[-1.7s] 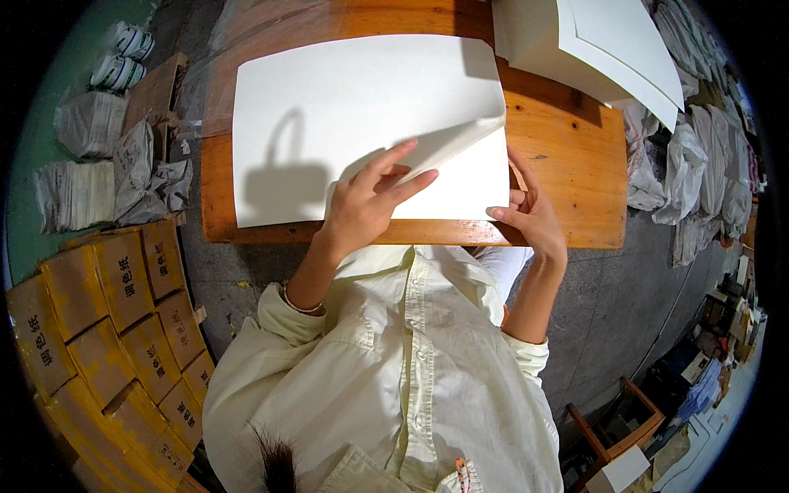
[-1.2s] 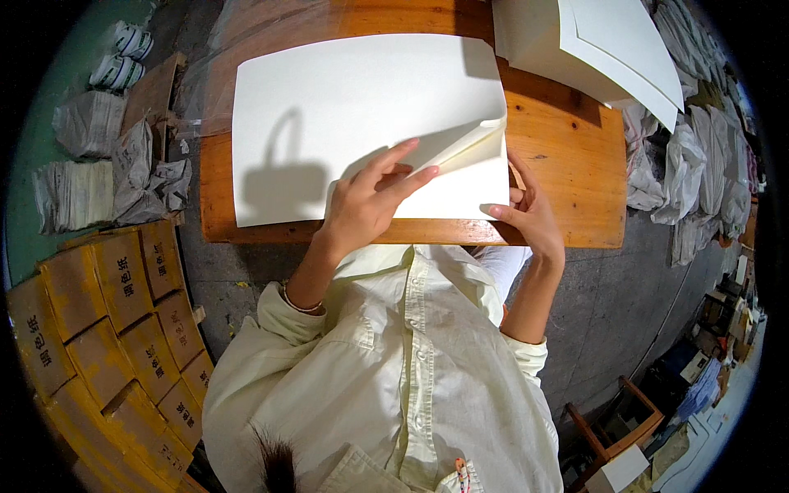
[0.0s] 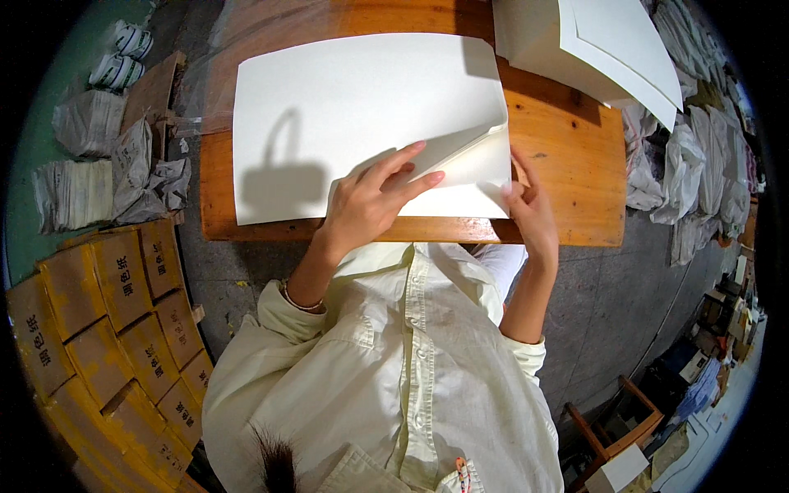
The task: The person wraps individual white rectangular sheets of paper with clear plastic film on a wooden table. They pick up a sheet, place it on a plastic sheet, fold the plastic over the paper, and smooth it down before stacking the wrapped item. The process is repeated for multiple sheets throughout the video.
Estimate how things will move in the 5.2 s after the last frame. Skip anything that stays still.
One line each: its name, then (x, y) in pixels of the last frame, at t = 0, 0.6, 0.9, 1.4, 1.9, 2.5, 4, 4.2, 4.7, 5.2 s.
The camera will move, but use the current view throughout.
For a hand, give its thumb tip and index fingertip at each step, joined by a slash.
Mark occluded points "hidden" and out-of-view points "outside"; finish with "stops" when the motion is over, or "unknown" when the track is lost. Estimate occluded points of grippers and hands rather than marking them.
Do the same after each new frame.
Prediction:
batch of white paper sheets: (370, 121) (374, 123) (366, 123) (376, 123) (472, 137) (547, 182) (504, 212) (494, 213) (504, 218) (507, 225)
clear plastic sleeve: (261, 47) (261, 47) (253, 29) (243, 14) (249, 19) (300, 113) (343, 111) (342, 110) (342, 120) (350, 119)
left hand: (411, 188)/(440, 176) (271, 119)/(254, 89) (193, 90)/(189, 100) (179, 39)/(182, 51) (157, 3)/(171, 4) (235, 210)/(245, 214) (354, 184)/(362, 157) (347, 197)/(359, 167) (341, 207)/(335, 210) (353, 215)/(344, 218)
right hand: (501, 184)/(515, 155) (514, 144)/(489, 147) (500, 147)/(484, 145) (500, 150)/(490, 142) (596, 235)/(586, 214) (611, 296)/(606, 278) (577, 302)/(573, 289) (565, 306)/(560, 291) (561, 323)/(559, 305) (554, 318)/(551, 301)

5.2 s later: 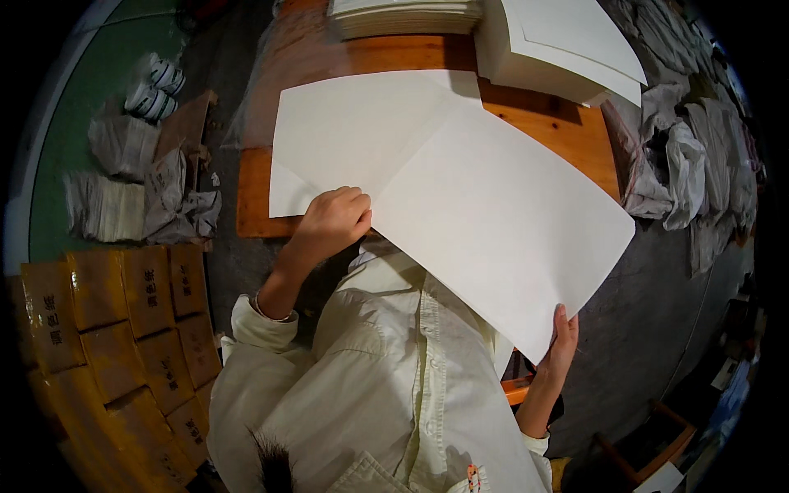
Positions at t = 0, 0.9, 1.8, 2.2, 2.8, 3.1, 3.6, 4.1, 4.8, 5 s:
batch of white paper sheets: (505, 222) (479, 211) (472, 207) (433, 183) (407, 172) (400, 166) (378, 139) (400, 119) (393, 122) (392, 122)
clear plastic sleeve: (360, 129) (362, 125) (362, 126) (380, 148) (382, 157) (389, 160) (383, 142) (401, 125) (394, 128) (393, 128)
left hand: (365, 211)/(357, 211) (399, 174)/(394, 173) (400, 177)/(390, 177) (438, 217)/(428, 214) (451, 228)/(441, 226) (459, 229)/(450, 227) (464, 226)/(461, 221) (372, 225)/(361, 226) (327, 248)/(343, 256) (326, 244)/(344, 255)
right hand: (561, 304)/(557, 291) (531, 292)/(525, 280) (527, 289)/(520, 276) (495, 273)/(486, 258) (500, 244)/(495, 232) (490, 228)/(487, 217) (462, 208)/(462, 195) (415, 201)/(415, 194) (339, 258)/(337, 244) (342, 261)/(343, 248)

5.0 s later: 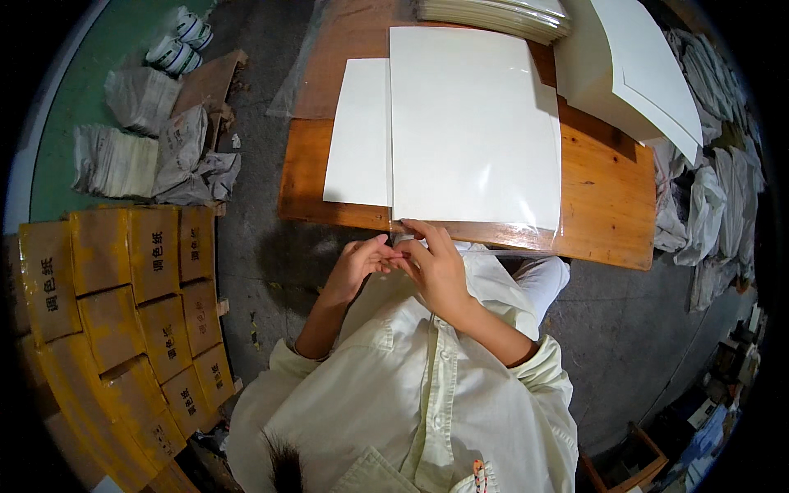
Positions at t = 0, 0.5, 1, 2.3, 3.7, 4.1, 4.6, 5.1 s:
batch of white paper sheets: (475, 123) (476, 125) (473, 125) (478, 122) outside (484, 105) (487, 144) (488, 113)
clear plastic sleeve: (475, 129) (476, 131) (472, 132) (477, 128) outside (484, 108) (486, 146) (488, 116)
thin adhesive backing strip: hidden (473, 246) (557, 265) hidden hidden hidden hidden hidden
left hand: (381, 238)/(397, 252) (390, 241)/(400, 255) (378, 240)/(389, 252) (380, 225)/(387, 217) unknown
right hand: (402, 261)/(405, 248) (408, 260)/(408, 247) (605, 288)/(604, 280) (545, 256)/(553, 225) unknown

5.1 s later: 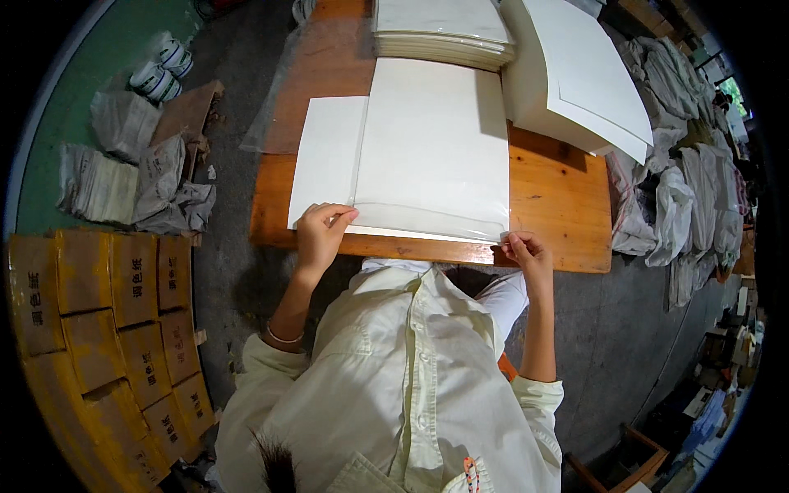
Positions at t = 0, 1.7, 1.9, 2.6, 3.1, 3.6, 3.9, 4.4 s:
left hand: (352, 214)/(350, 211) (345, 213)/(342, 216) (345, 213)/(344, 212) (455, 263)/(458, 222) (439, 257)/(434, 201) (410, 231)/(381, 181) (410, 230)/(379, 181) (349, 180)/(348, 167)
right hand: (513, 235)/(507, 236) (510, 230)/(516, 238) (510, 229)/(515, 236) (507, 229)/(514, 235) (457, 235)/(477, 203) (474, 223)/(504, 201) (494, 222)/(515, 203) (491, 228)/(484, 230)

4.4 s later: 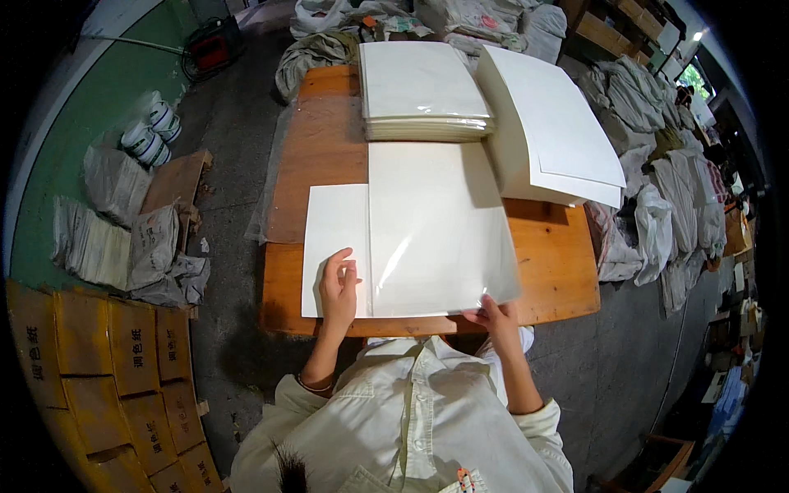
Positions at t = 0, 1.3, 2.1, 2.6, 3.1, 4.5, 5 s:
batch of white paper sheets: (439, 228) (413, 76) (425, 78) (430, 81) (428, 79) (433, 78) (448, 122)
clear plastic sleeve: (439, 228) (413, 76) (425, 78) (430, 81) (428, 79) (433, 78) (448, 122)
left hand: (355, 267)/(351, 254) (348, 272)/(357, 273) (341, 116)/(342, 116) (376, 89)/(376, 91) (372, 90)/(375, 88) (360, 84)/(355, 85) (435, 317)/(437, 269)
right hand: (487, 296)/(481, 297) (459, 108)/(457, 111) (471, 107)/(490, 101) (474, 118)/(479, 123) (468, 115)/(478, 115) (448, 143)/(462, 118) (486, 277)/(493, 252)

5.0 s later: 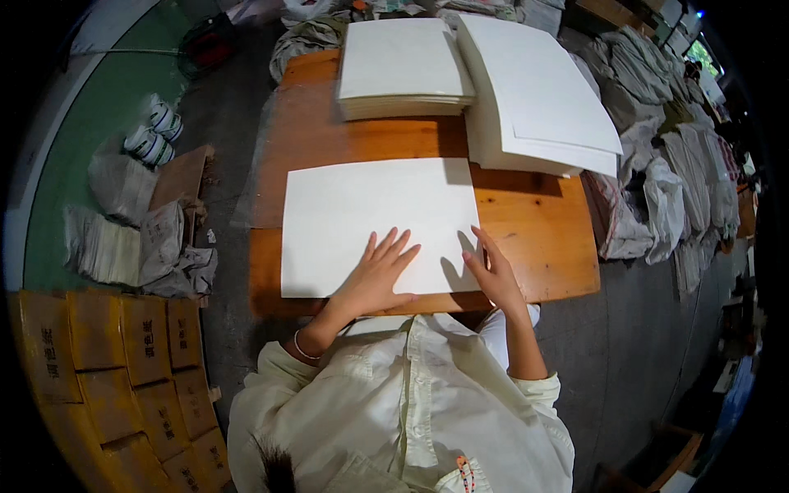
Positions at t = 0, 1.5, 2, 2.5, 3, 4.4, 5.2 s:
left hand: (415, 296)/(415, 246) (404, 294)/(409, 273) (399, 291)/(408, 276) (389, 279)/(401, 269) (393, 285)/(402, 271) (399, 290)/(410, 272) (386, 279)/(397, 264)
right hand: (467, 254)/(476, 227) (466, 278)/(480, 237) stops

